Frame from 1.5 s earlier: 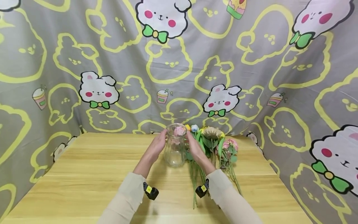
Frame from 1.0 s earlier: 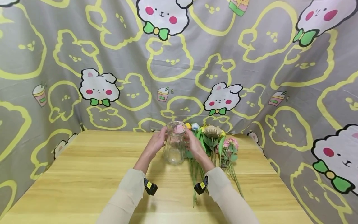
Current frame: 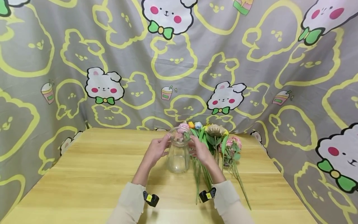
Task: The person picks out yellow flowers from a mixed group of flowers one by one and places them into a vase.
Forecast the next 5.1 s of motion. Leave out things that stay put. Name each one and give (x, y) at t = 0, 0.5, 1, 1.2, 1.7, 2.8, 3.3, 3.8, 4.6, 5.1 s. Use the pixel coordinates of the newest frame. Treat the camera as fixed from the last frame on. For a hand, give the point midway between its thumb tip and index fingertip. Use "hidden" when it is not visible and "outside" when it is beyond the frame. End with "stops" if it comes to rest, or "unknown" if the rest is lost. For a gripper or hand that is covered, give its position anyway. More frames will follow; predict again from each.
pale blue tulip: (204, 141) (204, 141) (204, 141) (204, 141) (204, 141) (204, 141) (204, 141) (204, 141) (205, 151) (202, 151)
right hand: (190, 139) (190, 143) (190, 144) (190, 143) (191, 144) (195, 141) (204, 143) (204, 150) (202, 162) (201, 158)

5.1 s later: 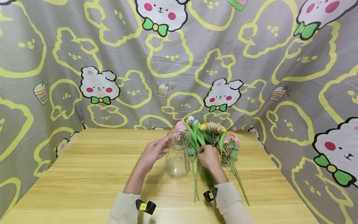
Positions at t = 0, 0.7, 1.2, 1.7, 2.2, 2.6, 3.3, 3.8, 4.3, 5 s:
yellow tulip: (205, 144) (205, 144) (205, 144) (205, 144) (205, 144) (207, 149) (205, 146) (205, 142) (208, 120) (201, 103)
pale blue tulip: (199, 149) (193, 154) (192, 155) stops
right hand: (199, 156) (191, 161) (191, 163) (201, 153) (207, 157) (209, 157) (203, 146) (203, 141) (207, 121) (200, 102)

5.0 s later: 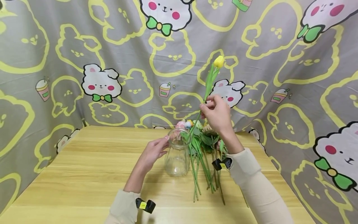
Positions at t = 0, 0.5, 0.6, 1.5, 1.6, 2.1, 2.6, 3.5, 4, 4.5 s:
yellow tulip: (204, 103) (199, 112) (200, 112) (193, 123) (193, 124) (186, 131) (184, 133) stops
right hand: (203, 103) (198, 113) (197, 113) (193, 117) (192, 117) (188, 127) (184, 130) (195, 127) (200, 135) (195, 145)

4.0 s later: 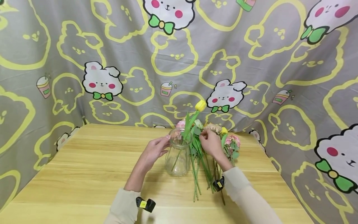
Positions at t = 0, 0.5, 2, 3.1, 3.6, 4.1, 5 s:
orange-yellow tulip: hidden (198, 146) (198, 141) (210, 123) (212, 111) (209, 99) (191, 122)
right hand: (201, 135) (195, 145) (198, 142) (210, 114) (214, 102) (214, 90) (195, 114)

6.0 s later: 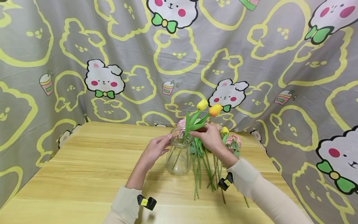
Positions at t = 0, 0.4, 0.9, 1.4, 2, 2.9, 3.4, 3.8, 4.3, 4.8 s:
yellow tulip: (224, 139) (224, 139) (224, 139) (224, 139) (224, 139) (224, 139) (223, 149) (222, 149) (224, 151) (226, 147)
right hand: (191, 131) (191, 131) (191, 133) (190, 134) (196, 135) (227, 142) (224, 147) (224, 148) (229, 146) (231, 142)

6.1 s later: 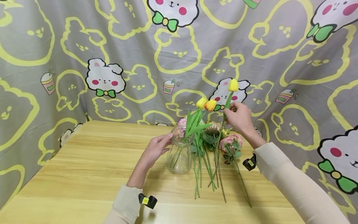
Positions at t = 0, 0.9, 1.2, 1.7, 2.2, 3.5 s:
yellow tulip: (224, 120) (213, 91) (203, 95) (191, 113) (183, 126) (178, 132)
right hand: (227, 110) (219, 79) (207, 86) (192, 106) (182, 122) (182, 134)

